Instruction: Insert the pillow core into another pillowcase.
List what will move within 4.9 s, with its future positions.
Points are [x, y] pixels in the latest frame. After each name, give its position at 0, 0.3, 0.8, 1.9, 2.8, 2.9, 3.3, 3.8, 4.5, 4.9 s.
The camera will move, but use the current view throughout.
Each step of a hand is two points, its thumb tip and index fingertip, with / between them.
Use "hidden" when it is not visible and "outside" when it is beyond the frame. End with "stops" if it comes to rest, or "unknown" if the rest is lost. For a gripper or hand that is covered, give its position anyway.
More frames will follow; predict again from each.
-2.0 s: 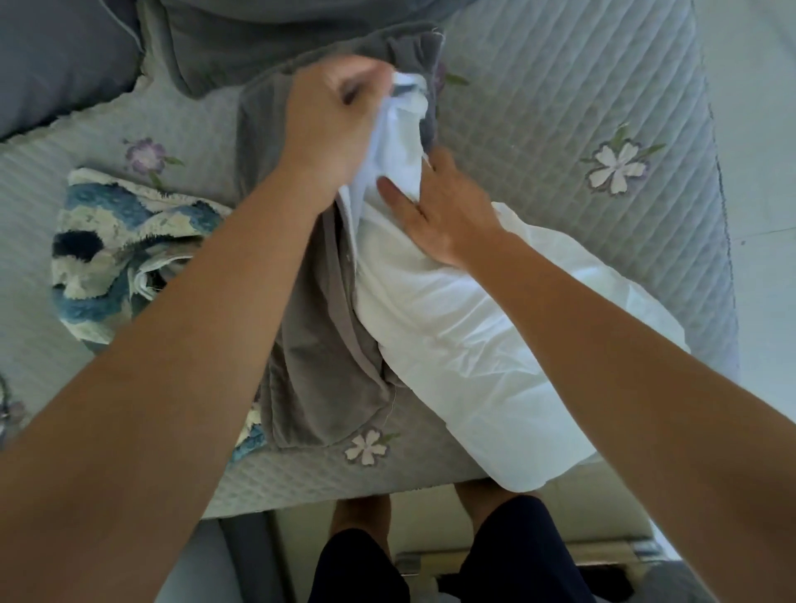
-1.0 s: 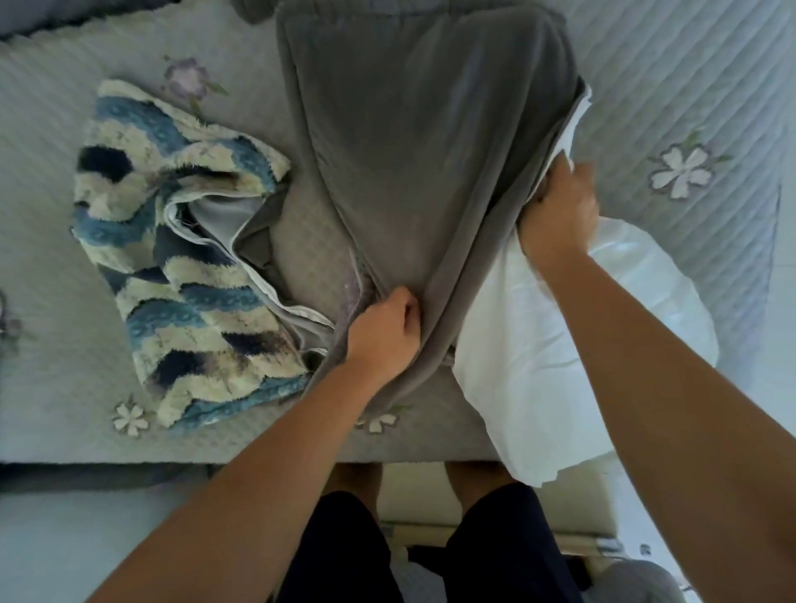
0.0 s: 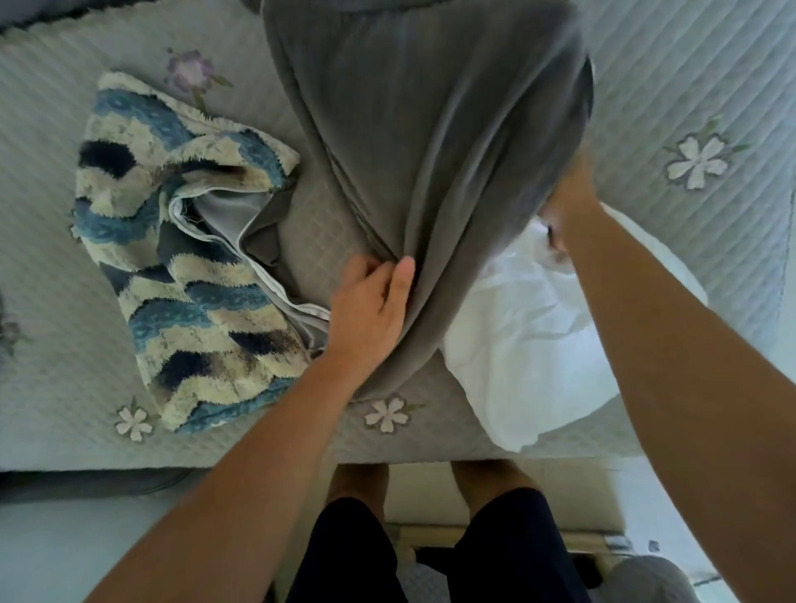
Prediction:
white pillow core: [522, 298] [532, 278] [464, 248] [494, 292] [494, 364] [489, 373] [469, 383] [480, 381] [439, 399] [433, 363]
gray and purple zippered pillowcase: [429, 155] [419, 165] [382, 132] [346, 215] [355, 302] [346, 313] [340, 314] [313, 365] [292, 378] [281, 373]
left hand: [403, 264]/[399, 294] [412, 226]/[372, 206] [341, 172]/[316, 153] [366, 368]/[317, 328] [357, 471]/[368, 448] [366, 449]/[361, 430] [345, 420]/[337, 405] [343, 426]/[339, 453] [351, 458]/[329, 410] [300, 434]/[287, 422]
right hand: [535, 143]/[532, 141] [516, 230]/[589, 136] [476, 182]/[549, 163] [542, 323]/[586, 284] [488, 485]/[497, 438] [465, 509]/[486, 450] [413, 503]/[417, 426] [480, 412]/[538, 370] [360, 478]/[401, 377] [385, 387]/[382, 334]

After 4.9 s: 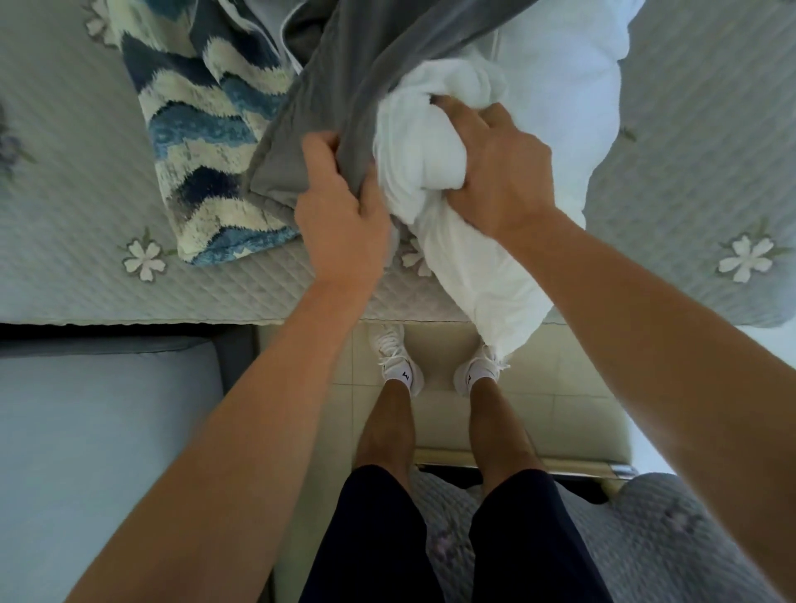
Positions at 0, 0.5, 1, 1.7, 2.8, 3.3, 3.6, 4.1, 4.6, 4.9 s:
white pillow core: [510, 124] [470, 143] [488, 132] [468, 147] [429, 171] [410, 126] [385, 69] [215, 138] [374, 48] [434, 109]
gray and purple zippered pillowcase: [354, 68] [361, 61] [351, 92] [363, 48] [357, 63] [480, 44] [593, 26] [335, 24] [523, 210] [542, 228]
left hand: [363, 172]/[348, 157] [328, 155]/[309, 138] [337, 239]/[332, 238] [359, 126]/[337, 96] [330, 139]/[341, 114] unknown
right hand: [450, 163]/[455, 90] [394, 274]/[449, 172] [408, 147]/[426, 98] [475, 173]/[572, 130] [526, 167]/[479, 179] unknown

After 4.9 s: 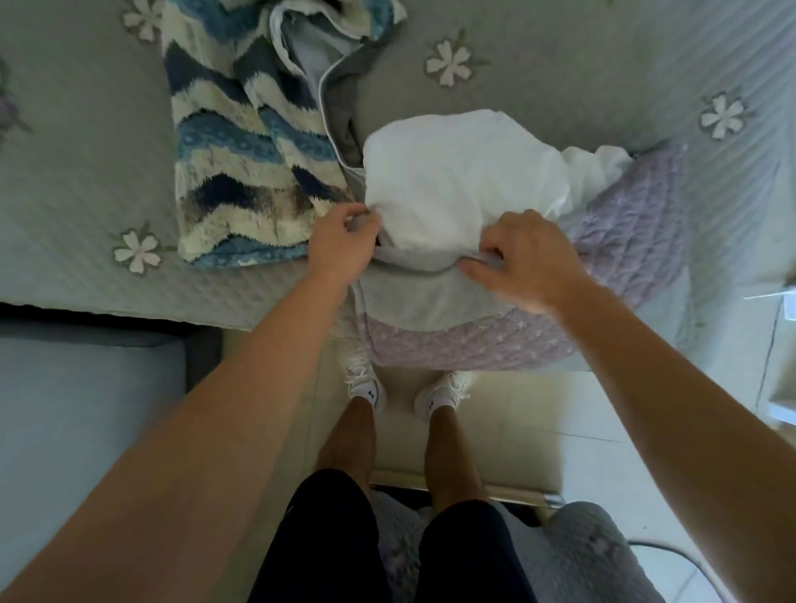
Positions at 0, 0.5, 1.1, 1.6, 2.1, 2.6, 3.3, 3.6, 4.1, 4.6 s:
white pillow core: [460, 174] [432, 151] [429, 159] [431, 183] [451, 229] [619, 301] [585, 281] [536, 279] [504, 399] [556, 334]
gray and purple zippered pillowcase: [535, 286] [523, 267] [503, 263] [507, 281] [537, 301] [651, 371] [643, 373] [602, 355] [537, 437] [557, 383]
left hand: [373, 212]/[367, 209] [374, 265]/[386, 244] [370, 253]/[376, 231] [368, 213]/[366, 201] [383, 293]/[364, 274] [392, 265]/[382, 219] [384, 271]/[384, 248] [362, 259]/[359, 244] [440, 350]/[402, 301] [471, 380]/[482, 295]
right hand: [459, 264]/[494, 262] [449, 206]/[444, 189] [396, 176]/[414, 106] [445, 221]/[443, 197] [451, 262]/[464, 219] [487, 362]/[508, 310] [414, 312]/[411, 261] [512, 329]/[539, 244] [504, 347]/[539, 353] [615, 347]/[649, 331]

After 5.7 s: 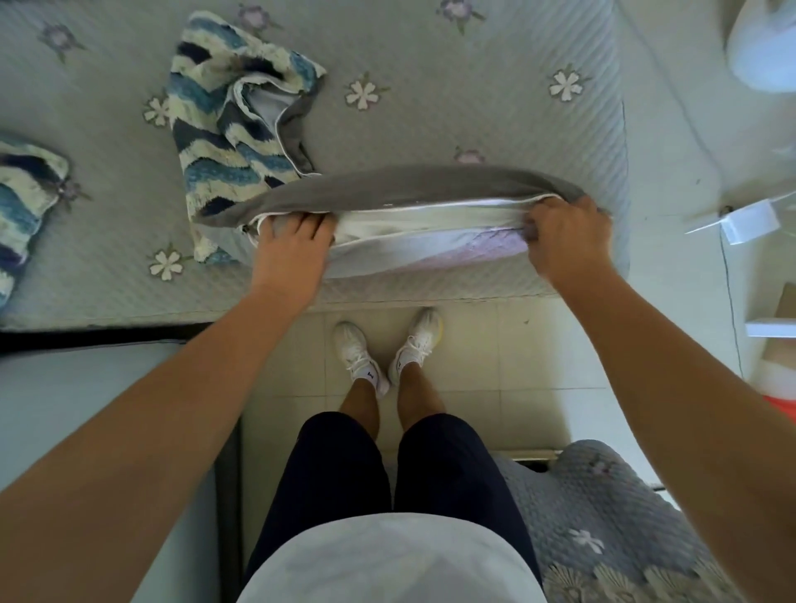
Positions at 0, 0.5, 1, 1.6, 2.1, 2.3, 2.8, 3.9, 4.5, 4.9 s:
white pillow core: [423, 221] [412, 212] [385, 200] [377, 214] [359, 210] [366, 185] [360, 208] [344, 239] [366, 206] [371, 223]
gray and purple zippered pillowcase: [410, 236] [405, 234] [378, 237] [377, 244] [373, 241] [382, 233] [385, 244] [400, 247] [410, 222] [398, 235]
left hand: [321, 260]/[324, 219] [298, 240]/[274, 226] [293, 242]/[280, 213] [290, 256]/[283, 201] [218, 248]/[211, 200] [190, 214]/[190, 177] [203, 232]/[216, 205] [240, 258]/[248, 227] [237, 243]/[224, 226] [224, 271]/[214, 259]
right hand: [540, 238]/[542, 226] [562, 218]/[562, 196] [490, 260]/[510, 237] [505, 264]/[493, 228] [536, 247]/[554, 235] [566, 217]/[583, 208] [585, 257]/[577, 225] [489, 230]/[504, 169] [305, 270]/[303, 220] [301, 281]/[286, 231]

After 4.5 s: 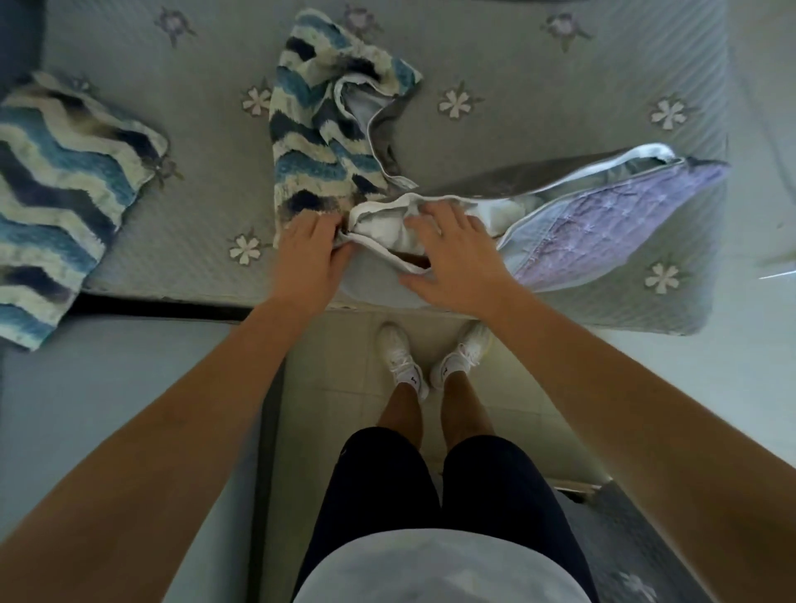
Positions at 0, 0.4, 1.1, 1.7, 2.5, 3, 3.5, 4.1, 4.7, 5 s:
white pillow core: [479, 221] [483, 239] [479, 246] [585, 190] hidden hidden hidden hidden hidden hidden
gray and purple zippered pillowcase: [522, 242] [509, 254] [500, 256] [460, 249] [438, 242] [439, 206] [463, 136] [452, 144] [466, 145] [460, 155]
left hand: [347, 243]/[335, 224] [329, 268]/[319, 255] [333, 261]/[325, 244] [289, 249]/[282, 248] [350, 219]/[345, 214] [415, 162]/[400, 167] [470, 108]/[451, 70] [469, 166]/[458, 139] [463, 158]/[448, 107] [456, 180]/[429, 125]
right hand: [407, 277]/[411, 227] [403, 288]/[392, 236] [345, 236]/[374, 265] [471, 212]/[475, 227] [534, 189]/[536, 199] [538, 157]/[580, 149] [558, 131]/[593, 105] [520, 174]/[548, 151] [527, 136]/[557, 118] [484, 168]/[516, 128]

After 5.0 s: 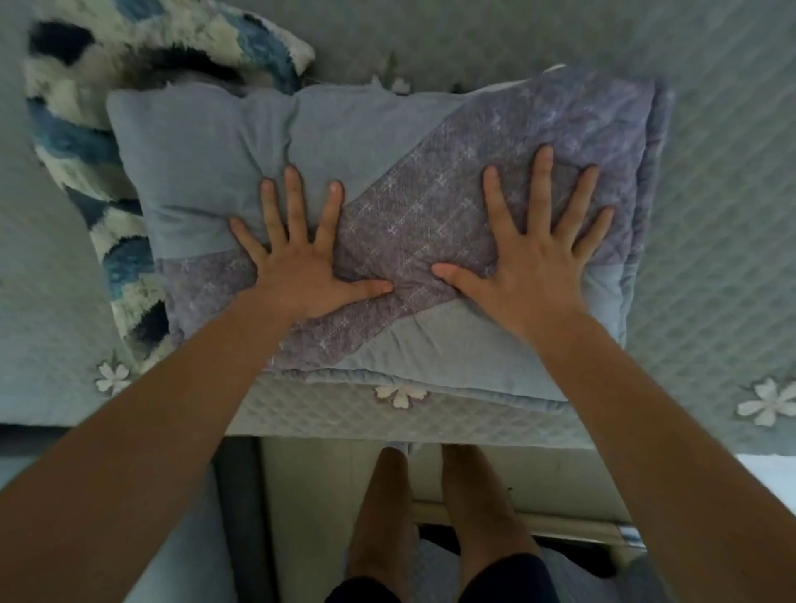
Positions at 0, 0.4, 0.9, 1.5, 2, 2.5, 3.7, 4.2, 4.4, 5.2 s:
gray and purple zippered pillowcase: [392, 236] [391, 213] [387, 227] [378, 245] [376, 254] [376, 253] [323, 510] outside outside outside
left hand: [391, 282]/[329, 176] [393, 244]/[340, 142] [386, 267]/[338, 173] [362, 254]/[331, 189] [327, 303]/[267, 245] [300, 291]/[255, 245] [306, 499]/[269, 465] outside outside outside
right hand: [439, 260]/[500, 166] [443, 210]/[487, 136] [424, 248]/[477, 165] [467, 270]/[542, 217] [429, 298]/[480, 238] [421, 301]/[464, 234] [479, 529]/[595, 479] outside outside outside

